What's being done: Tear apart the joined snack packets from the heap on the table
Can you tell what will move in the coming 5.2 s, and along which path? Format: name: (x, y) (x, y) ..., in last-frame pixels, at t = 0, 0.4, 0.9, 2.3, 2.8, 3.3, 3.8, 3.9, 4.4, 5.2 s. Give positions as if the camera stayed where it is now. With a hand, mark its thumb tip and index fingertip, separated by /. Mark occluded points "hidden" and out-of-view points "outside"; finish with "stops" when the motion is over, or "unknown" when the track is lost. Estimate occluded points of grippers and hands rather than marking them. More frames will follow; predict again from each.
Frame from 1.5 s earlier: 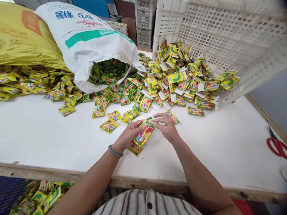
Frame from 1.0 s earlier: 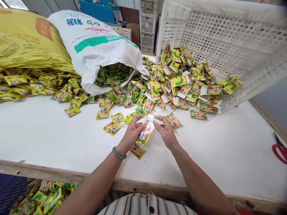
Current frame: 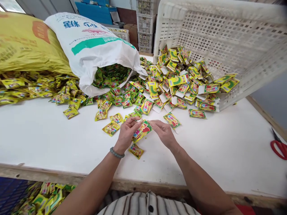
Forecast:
small yellow-green snack box: (172, 120) (172, 120) (172, 120) (169, 119) (146, 127) (148, 131) (148, 131) (148, 131) (148, 131) (145, 125)
yellow snack packet: (128, 118) (128, 118) (128, 118) (128, 118) (134, 120) (141, 126) (152, 123) (153, 123) (153, 122) (166, 117)
green snack packet: (135, 115) (135, 115) (135, 115) (135, 115) (135, 115) (137, 118) (138, 121) (137, 121) (145, 121) (159, 118)
left hand: (144, 122)/(141, 119) (145, 123)/(144, 122) (145, 124)/(146, 123) unknown
right hand: (149, 125)/(146, 124) (151, 124)/(151, 123) (151, 125)/(149, 126) (167, 118)/(168, 115) (146, 132)/(146, 124) (144, 128)/(145, 123) (152, 122)/(154, 123) (152, 121)/(155, 122) (153, 121)/(155, 120) (166, 114)/(167, 116)

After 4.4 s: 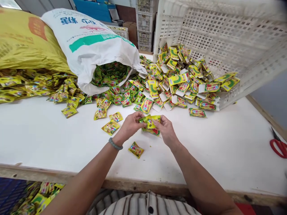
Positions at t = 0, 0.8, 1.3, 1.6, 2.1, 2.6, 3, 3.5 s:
small yellow-green snack box: (151, 130) (145, 124) (143, 130) (146, 133) (143, 132) (140, 127) (139, 131) (140, 132)
yellow snack packet: (153, 121) (166, 116) (160, 121) (157, 123) (150, 122) hidden hidden hidden
green snack packet: (144, 120) (159, 117) (153, 122) (154, 125) hidden hidden hidden hidden
left hand: (149, 123)/(143, 118) (148, 132)/(144, 121) (146, 127)/(142, 126) (149, 131)/(148, 126) (150, 129)/(148, 124) (146, 122)/(141, 115) (146, 124)/(144, 118) (144, 123)/(137, 118)
right hand: (153, 120)/(155, 119) (165, 113)/(167, 115) (159, 119)/(162, 121) (157, 121)/(158, 122) (152, 121)/(152, 123) (149, 122)/(148, 119) (148, 124)/(146, 122) (147, 125)/(143, 123)

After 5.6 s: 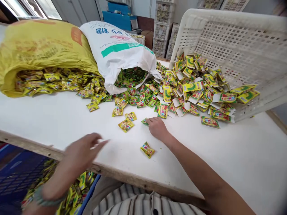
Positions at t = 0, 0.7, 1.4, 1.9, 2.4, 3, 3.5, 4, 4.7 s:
small yellow-green snack box: (163, 111) (163, 111) (163, 111) (163, 111) (163, 111) (163, 111) (162, 110) (157, 129) (157, 128)
yellow snack packet: (148, 149) (146, 126) (157, 125) (168, 122) (160, 127) (165, 122) (177, 118) (167, 122) (161, 121)
green snack packet: (146, 121) (160, 127) (158, 132) (160, 131) (157, 130) (161, 126) (171, 119) (162, 124) hidden
left hand: (110, 140)/(103, 142) (151, 126)/(146, 121) (158, 127)/(155, 112) (161, 129)/(157, 126) (159, 124)/(154, 119) (164, 118)/(159, 114) (165, 112)/(159, 107) (159, 127)/(156, 127) (161, 128)/(160, 123)
right hand: (150, 124)/(146, 122) (159, 126)/(160, 122) (156, 124)/(158, 124) (166, 120)/(168, 122) (159, 126)/(160, 127) (163, 123)/(164, 123) (175, 118)/(175, 117) (165, 122)/(165, 122) (163, 121)/(161, 121)

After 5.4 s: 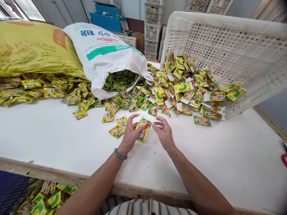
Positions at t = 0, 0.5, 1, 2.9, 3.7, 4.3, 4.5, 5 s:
small yellow-green snack box: (143, 130) (144, 135) (143, 137) hidden hidden hidden hidden hidden
small yellow-green snack box: hidden hidden hidden (154, 106) (148, 124) (129, 115) (109, 124) (107, 117)
green snack packet: (153, 110) (153, 110) (153, 110) (146, 108) (131, 135) stops
yellow snack packet: (117, 131) (117, 131) (117, 131) (117, 131) (117, 131) (117, 131) (117, 131) (120, 124)
left hand: (147, 123)/(139, 116) (150, 128)/(146, 122) (148, 128)/(141, 122) unknown
right hand: (152, 124)/(154, 118) (151, 126)/(151, 120) (149, 128)/(148, 128) (143, 109)/(145, 103) (149, 133)/(147, 115) (138, 117)/(139, 118) (121, 118)/(120, 117) (123, 126)/(128, 126)

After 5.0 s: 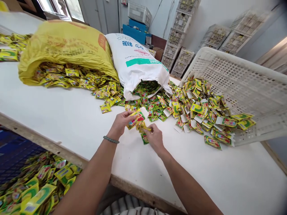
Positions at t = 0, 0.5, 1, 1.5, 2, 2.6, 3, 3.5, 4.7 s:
small yellow-green snack box: (136, 118) (147, 133) (148, 133) (147, 135) (142, 126) (147, 132) (148, 136) (150, 135) (152, 136)
green snack packet: (145, 138) (145, 138) (145, 138) (145, 138) (147, 137) (160, 130) (162, 131) (159, 130) hidden
yellow snack packet: (142, 127) (161, 132) (163, 131) (160, 133) hidden hidden hidden hidden hidden
left hand: (139, 115)/(137, 113) (154, 129)/(152, 129) (155, 131)/(153, 130) (155, 131)/(153, 130) (148, 121)/(143, 119) (153, 127)/(150, 127) (156, 133)/(153, 131) (157, 131)/(155, 129) (161, 133)/(158, 126)
right hand: (144, 129)/(147, 130) (162, 130)/(162, 130) (164, 128)/(164, 128) (157, 131)/(157, 130) (150, 134)/(153, 135) (161, 130)/(164, 134) (162, 129)/(165, 134) (160, 130)/(159, 131) (161, 131)/(159, 127)

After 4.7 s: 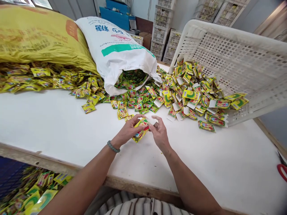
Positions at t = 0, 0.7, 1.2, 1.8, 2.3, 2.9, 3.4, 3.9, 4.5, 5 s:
small yellow-green snack box: (140, 130) (140, 133) (137, 132) (38, 176) hidden hidden hidden hidden hidden hidden
handful of yellow snack packets: (87, 91) (87, 91) (87, 91) (87, 91) (84, 85) (101, 105) (111, 112) stops
yellow snack packet: hidden hidden hidden hidden hidden hidden hidden (130, 134) (162, 127) (169, 128)
yellow-green snack packet: hidden hidden hidden hidden hidden hidden hidden (149, 125) (170, 130) (172, 129)
left hand: (148, 126)/(147, 118) (145, 123)/(142, 120) (142, 122)/(140, 118) (72, 154)/(75, 148) (85, 87)/(82, 86) (117, 98)/(114, 94) (133, 109)/(125, 108) (132, 133)/(127, 133) (168, 126)/(159, 126) (173, 127)/(165, 127)
right hand: (149, 124)/(148, 119) (148, 124)/(146, 122) (144, 129)/(142, 122) (154, 125)/(153, 119) (163, 124)/(166, 119) (162, 124)/(165, 119) (157, 121)/(155, 123) (148, 122)/(154, 126) (169, 129)/(170, 127) (173, 126)/(174, 132)

